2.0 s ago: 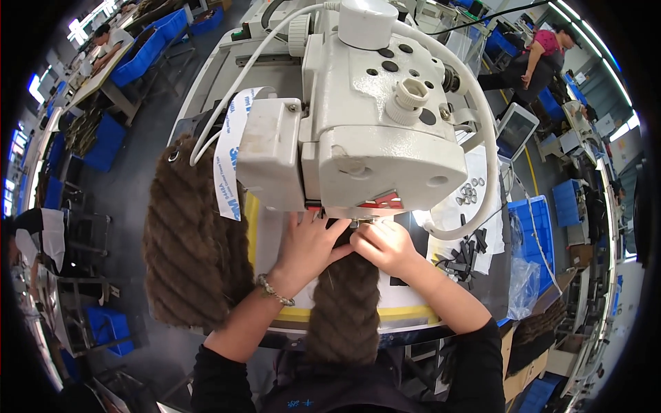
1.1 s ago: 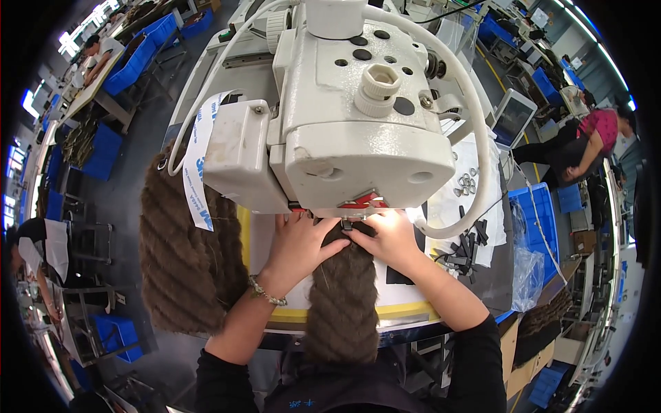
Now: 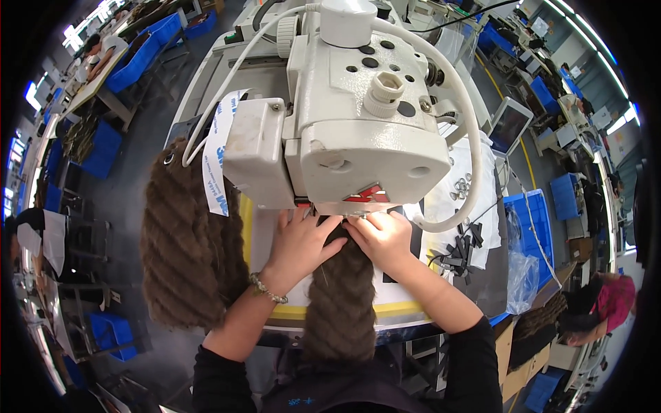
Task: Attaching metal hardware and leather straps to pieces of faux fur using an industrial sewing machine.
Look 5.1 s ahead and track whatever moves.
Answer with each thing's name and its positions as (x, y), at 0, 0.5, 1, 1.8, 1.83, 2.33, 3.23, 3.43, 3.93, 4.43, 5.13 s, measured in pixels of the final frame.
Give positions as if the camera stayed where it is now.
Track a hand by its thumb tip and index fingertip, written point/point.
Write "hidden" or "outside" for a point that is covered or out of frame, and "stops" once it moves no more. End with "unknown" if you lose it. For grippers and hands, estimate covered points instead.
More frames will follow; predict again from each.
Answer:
left hand: (340, 238)/(338, 212) (338, 241)/(340, 217) (341, 236)/(340, 213) (338, 234)/(339, 218) (338, 235)/(339, 218) (340, 232)/(339, 217) (330, 239)/(336, 219) (328, 240)/(336, 219) (324, 239)/(324, 215) (320, 243)/(326, 216) (317, 279)/(310, 232)
right hand: (351, 225)/(352, 218) (350, 222)/(350, 216) (354, 226)/(348, 215) (352, 255)/(348, 219) (352, 256)/(348, 219) (351, 254)/(350, 219) (352, 254)/(348, 218) (353, 254)/(348, 217) (350, 248)/(348, 213) (347, 255)/(344, 217) (362, 278)/(362, 227)

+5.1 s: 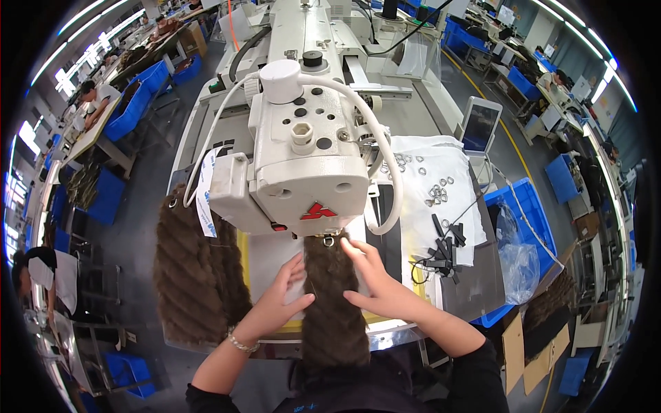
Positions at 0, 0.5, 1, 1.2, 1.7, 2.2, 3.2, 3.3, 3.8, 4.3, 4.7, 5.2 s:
brown faux fur piece with strap and D-ring: (333, 297) (342, 310) (340, 308) (335, 311) (331, 313) (332, 317) (333, 316) (334, 317) (334, 321) (336, 327) (341, 325) (333, 338)
left hand: (310, 294)/(300, 254) (336, 305)/(337, 285) (338, 305)/(337, 263) (335, 305)/(332, 272) (333, 302)/(326, 278) (336, 305)/(332, 283) (327, 294)/(331, 287) (327, 295)/(331, 287) (333, 300)/(330, 277) (327, 308)/(329, 290) (284, 339)/(292, 347) (254, 374)/(266, 373)
right hand: (350, 289)/(344, 244) (366, 307)/(354, 283) (346, 280)/(348, 272) (342, 282)/(344, 275) (342, 294)/(344, 284) (340, 297)/(341, 293) stops

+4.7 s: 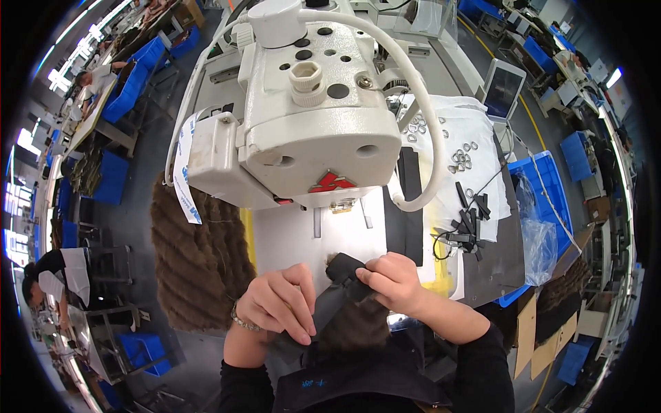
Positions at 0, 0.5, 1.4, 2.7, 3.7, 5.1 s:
brown faux fur piece with strap and D-ring: (357, 313) (351, 318) (184, 253) (196, 243) (185, 250) (185, 250)
left hand: (294, 330)/(303, 338) (262, 373)/(275, 370) (102, 115)/(85, 110) (151, 185)/(180, 182) (350, 299)/(337, 294) (401, 259)/(403, 259)
right hand: (361, 277)/(363, 275) (367, 281)/(354, 268) (194, 284)/(180, 263) (177, 240)/(186, 187) (368, 296)/(353, 281) (414, 262)/(414, 252)

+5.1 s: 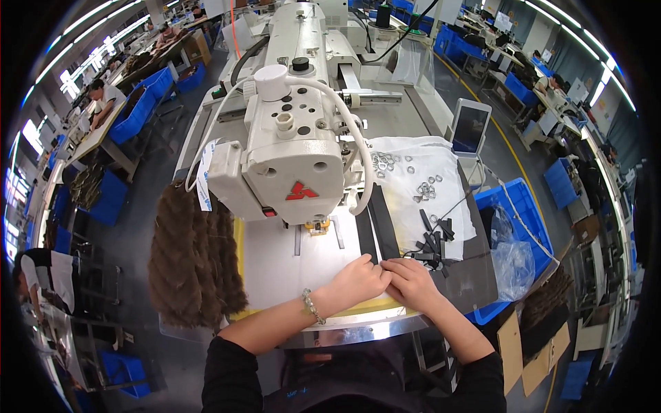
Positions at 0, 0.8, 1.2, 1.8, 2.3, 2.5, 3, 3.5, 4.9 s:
black leather strap: (365, 229) (365, 229) (365, 237) (365, 239) (367, 231) (364, 234) (352, 248) (340, 246) (332, 246)
left hand: (373, 280)/(374, 279) (371, 286)/(376, 272) (370, 285)/(374, 268) (367, 278)/(375, 269) (369, 258)/(371, 256) (366, 267)/(367, 265) (340, 296)/(355, 290) (331, 295)/(333, 293) (335, 282)/(338, 278)
right hand: (386, 282)/(384, 272) (391, 290)/(384, 283) (391, 291)/(382, 282) (393, 289)/(390, 283) (380, 262)/(379, 240) (371, 256)/(359, 236) (363, 236)/(348, 221) (360, 241)/(343, 221) (346, 259)/(329, 243)

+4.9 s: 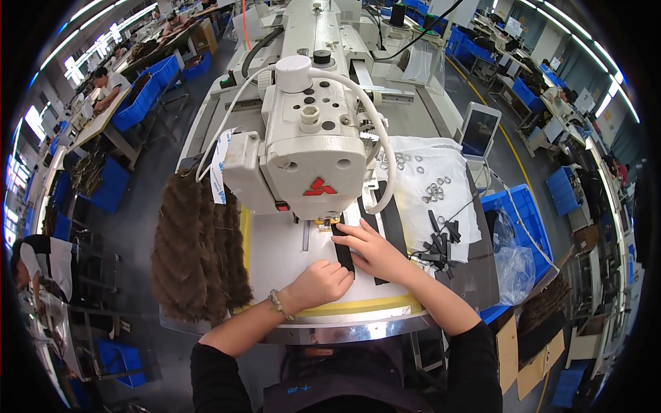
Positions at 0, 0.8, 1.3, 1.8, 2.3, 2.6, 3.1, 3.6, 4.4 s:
black leather strap: (341, 243) (334, 237) (323, 227) stops
left hand: (340, 279)/(343, 275) (331, 271)/(337, 266) (329, 257)/(331, 243) (344, 275)/(341, 242) stops
right hand: (353, 256)/(336, 240) (364, 248)/(352, 236) (363, 253)/(349, 239) stops

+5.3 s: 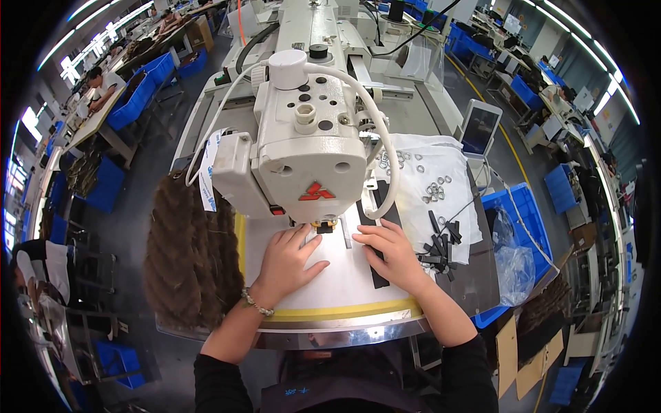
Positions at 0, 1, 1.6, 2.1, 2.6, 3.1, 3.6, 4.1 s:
brown faux fur piece with black backing: hidden (549, 327) (534, 328) (567, 319) (482, 327) (333, 334) (332, 324) (332, 318)
left hand: (323, 263)/(316, 238) (331, 346)/(326, 346) (341, 339)/(361, 337) (351, 319)/(367, 317) (375, 311)/(372, 252) (319, 270)/(335, 262) (327, 293)/(324, 299) (310, 288)/(321, 285)
right hand: (367, 249)/(356, 237) (516, 289)/(521, 280) (516, 346)/(522, 354) (572, 330)/(581, 320) (526, 334)/(534, 320) (357, 383)/(332, 374) (353, 361)/(334, 360) (352, 303)/(344, 299)

